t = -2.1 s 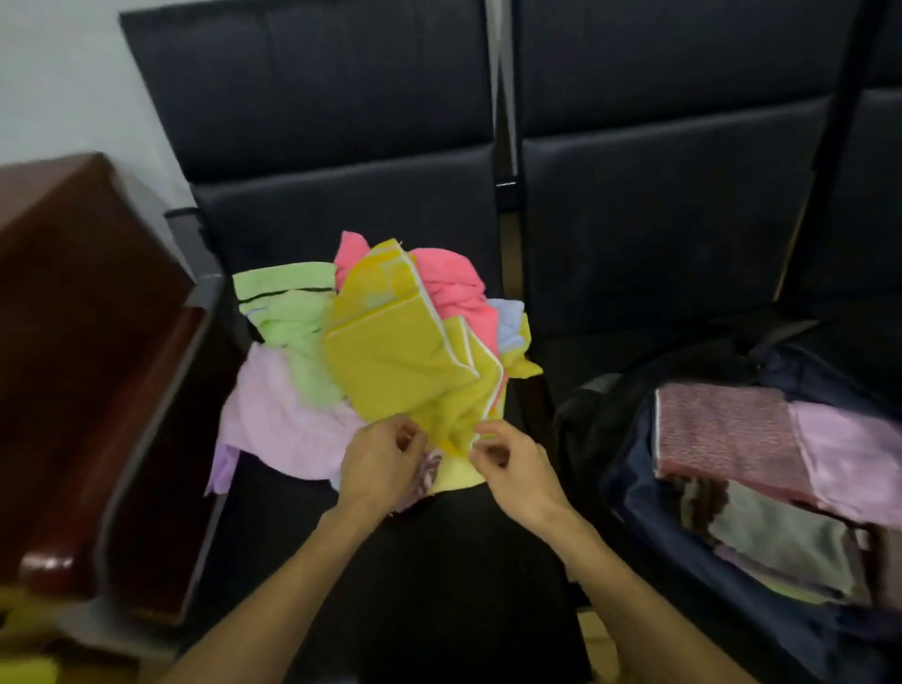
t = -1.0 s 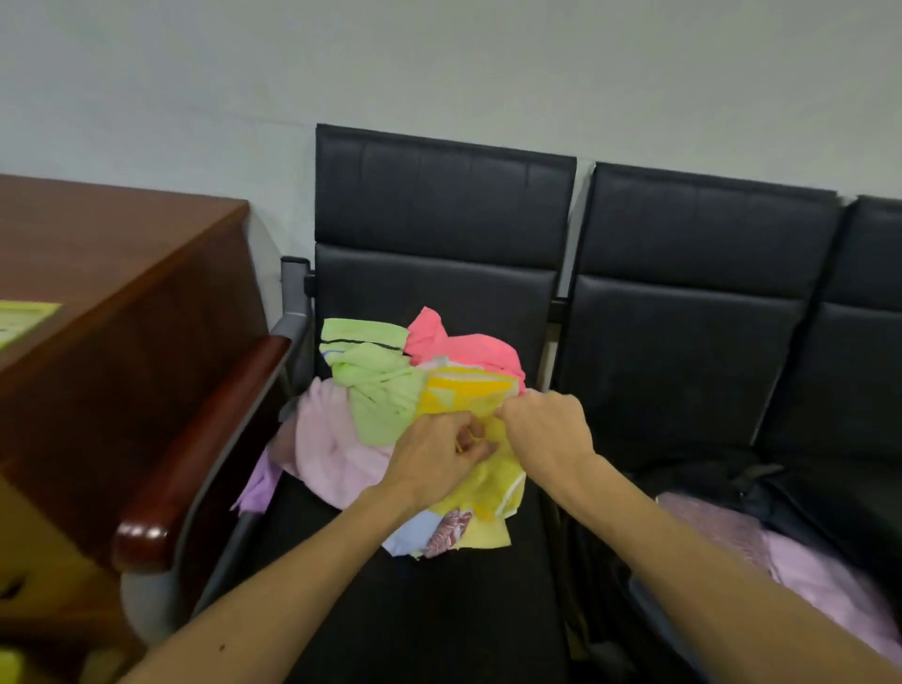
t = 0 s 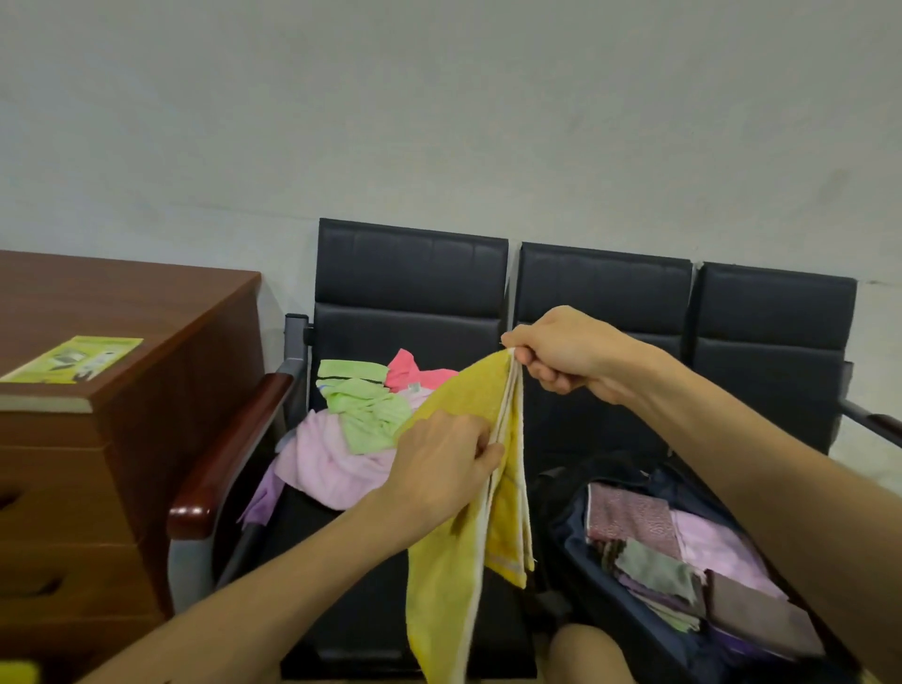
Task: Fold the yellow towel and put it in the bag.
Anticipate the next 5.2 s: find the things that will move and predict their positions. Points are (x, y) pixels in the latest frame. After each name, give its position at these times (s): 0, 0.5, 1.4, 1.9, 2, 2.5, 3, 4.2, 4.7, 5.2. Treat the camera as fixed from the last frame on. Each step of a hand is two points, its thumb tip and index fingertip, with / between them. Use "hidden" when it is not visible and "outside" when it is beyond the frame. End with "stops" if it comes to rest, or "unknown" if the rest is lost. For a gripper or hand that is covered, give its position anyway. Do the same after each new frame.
yellow towel with white trim: (465, 515) (493, 478) (435, 500) (461, 491) (473, 482) (449, 492) (431, 574) (422, 599) (423, 594) (430, 576)
left hand: (502, 432)/(476, 461) (461, 366)/(466, 377) (364, 391)/(368, 395) (493, 322)/(488, 274) (510, 323)/(475, 276) (462, 394)/(485, 327) (438, 460)/(431, 473) (306, 525)/(308, 550) (354, 531)/(362, 553) (429, 535)/(442, 539)
right hand: (506, 338)/(523, 361) (495, 355)/(529, 330) (519, 366)/(519, 387) (469, 366)/(449, 353) (486, 348)/(464, 345) (522, 278)/(526, 323) (517, 477)/(503, 467) (533, 523)/(542, 563) (496, 528)/(506, 577) (439, 536)/(424, 531)

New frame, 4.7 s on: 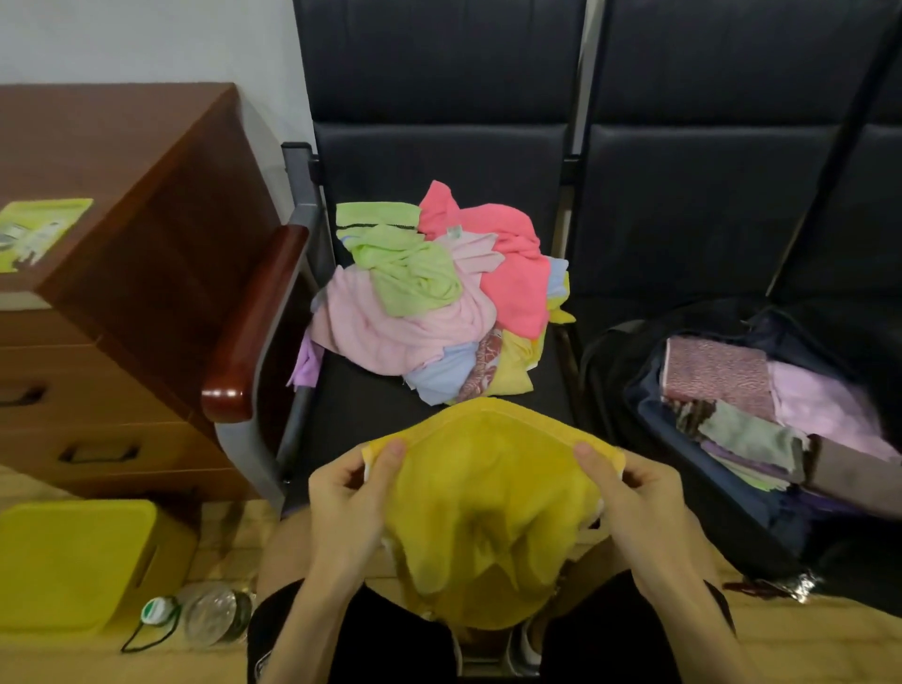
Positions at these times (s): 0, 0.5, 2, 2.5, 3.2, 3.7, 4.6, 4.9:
yellow towel with white trim: (488, 508) (495, 496) (495, 483) (510, 490) (527, 489) (476, 501) (481, 488) (483, 433)
left hand: (397, 439)/(410, 462) (491, 445)/(508, 450) (430, 415)/(451, 397) (415, 387)/(428, 401) (467, 476)/(487, 470) (434, 373)/(446, 377) (447, 408)/(461, 398) (464, 434)/(443, 348)
right hand: (581, 439)/(585, 480) (504, 448)/(485, 447) (564, 400)/(544, 417) (580, 381)/(552, 412) (604, 359)/(568, 373) (506, 553)/(494, 504) (566, 446)/(540, 430) (533, 427)/(546, 344)

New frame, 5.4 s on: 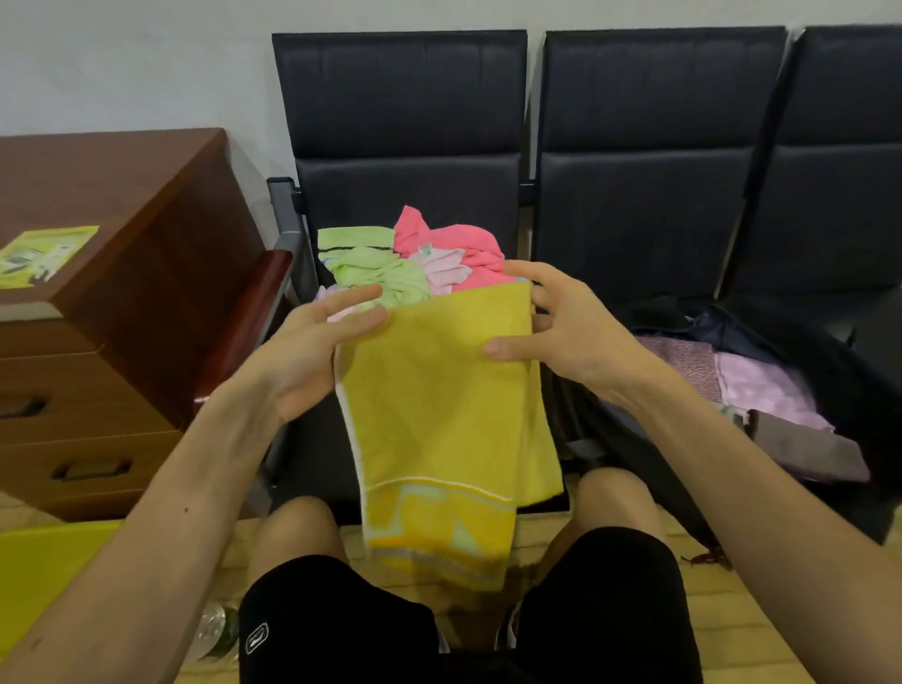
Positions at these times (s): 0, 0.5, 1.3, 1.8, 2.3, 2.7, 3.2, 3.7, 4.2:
yellow towel with white trim: (443, 423) (442, 400) (444, 402) (444, 406) (475, 399) (453, 424) (480, 455) (476, 440) (481, 439)
left hand: (384, 314)/(387, 292) (394, 349)/(397, 296) (383, 337)/(383, 321) (400, 345)/(397, 336) (423, 282)/(425, 277) (376, 276)/(380, 271) (426, 402)/(442, 403) (421, 395)/(414, 377) (430, 412)/(420, 361)
right hand: (484, 352)/(497, 272) (500, 343)/(498, 305) (516, 314)/(519, 310) (541, 328)/(542, 324) (496, 414)/(492, 379) (495, 394)/(464, 401) (504, 388)/(492, 372) (505, 388)/(534, 374) (516, 378)/(560, 338)

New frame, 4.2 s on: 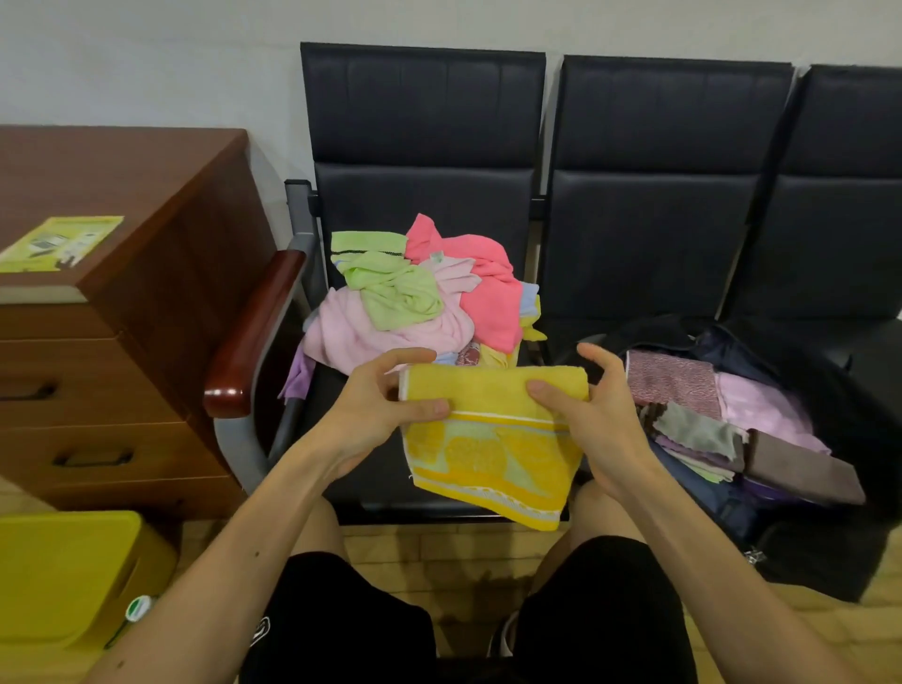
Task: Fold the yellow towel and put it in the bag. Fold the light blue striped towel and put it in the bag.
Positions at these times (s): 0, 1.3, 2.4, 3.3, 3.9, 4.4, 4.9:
yellow towel with white trim: (493, 440) (481, 435) (471, 419) (673, 432) (690, 384) (681, 382) (671, 376)
left hand: (447, 411)/(437, 361) (429, 389)/(433, 340) (402, 317)/(427, 315) (644, 411)/(610, 365) (678, 388)/(652, 353) (647, 385)/(648, 357) (521, 379)/(517, 383)
right hand: (530, 382)/(573, 346) (525, 401)/(516, 377) (502, 421)/(486, 393) (694, 413)/(689, 414) (701, 377)/(720, 364) (695, 394)/(717, 375) (541, 385)/(542, 375)

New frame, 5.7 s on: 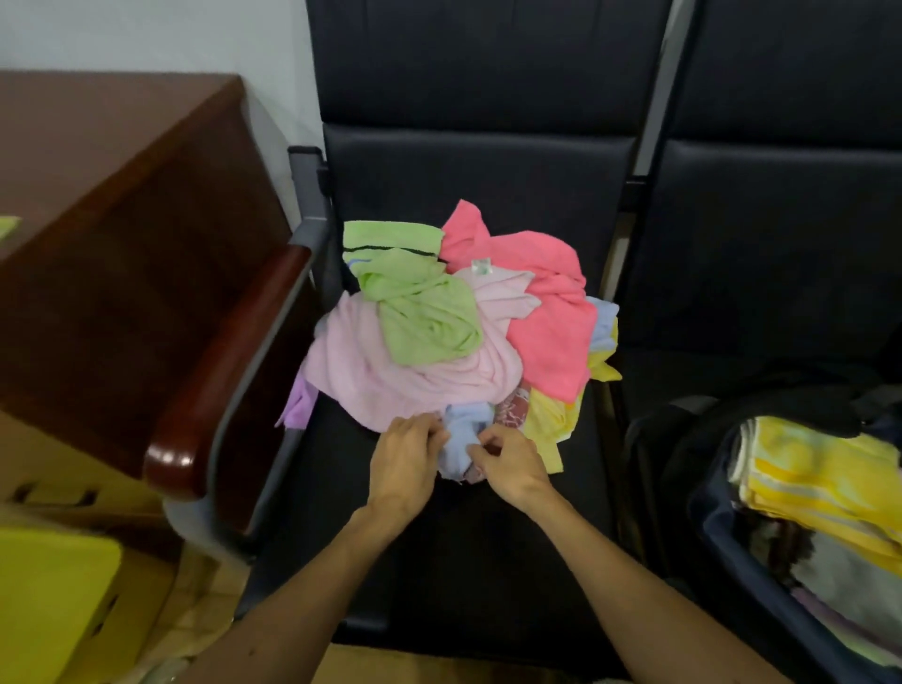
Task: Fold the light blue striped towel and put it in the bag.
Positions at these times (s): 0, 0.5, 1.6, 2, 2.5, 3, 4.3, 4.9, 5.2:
light blue striped towel: (462, 436) (453, 409) outside hidden hidden hidden outside outside outside
left hand: (440, 428)/(438, 431) (434, 295)/(439, 310) unknown
right hand: (472, 448)/(473, 450) (498, 321)/(512, 359) unknown

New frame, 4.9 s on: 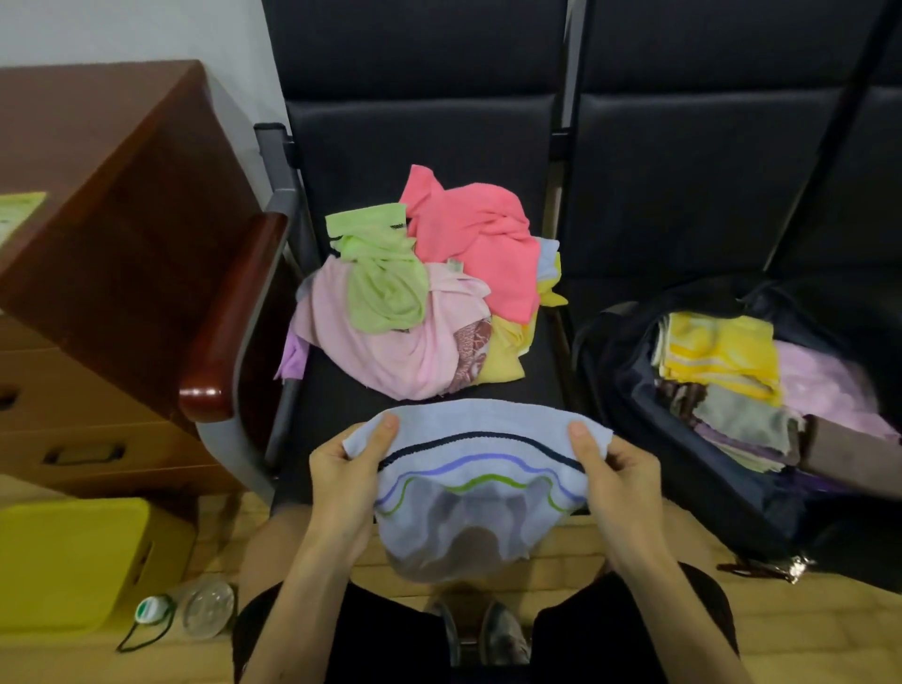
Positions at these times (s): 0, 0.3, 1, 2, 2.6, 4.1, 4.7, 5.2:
light blue striped towel: (475, 479) (467, 488) (474, 488) (482, 400) (522, 401) (482, 462) (510, 441) (474, 505)
left hand: (392, 420)/(401, 427) (457, 420)/(459, 450) (487, 429)/(495, 419) (455, 187)/(494, 229) (372, 166)/(425, 178) (351, 297)/(369, 299) (441, 402)/(507, 423) (449, 385)/(480, 391)
right hand: (572, 422)/(555, 448) (498, 444)/(509, 491) (521, 429)/(479, 448) (504, 297)/(468, 290) (639, 162)/(598, 187) (553, 408)/(473, 376) (599, 303)/(532, 298) (533, 415)/(477, 421)

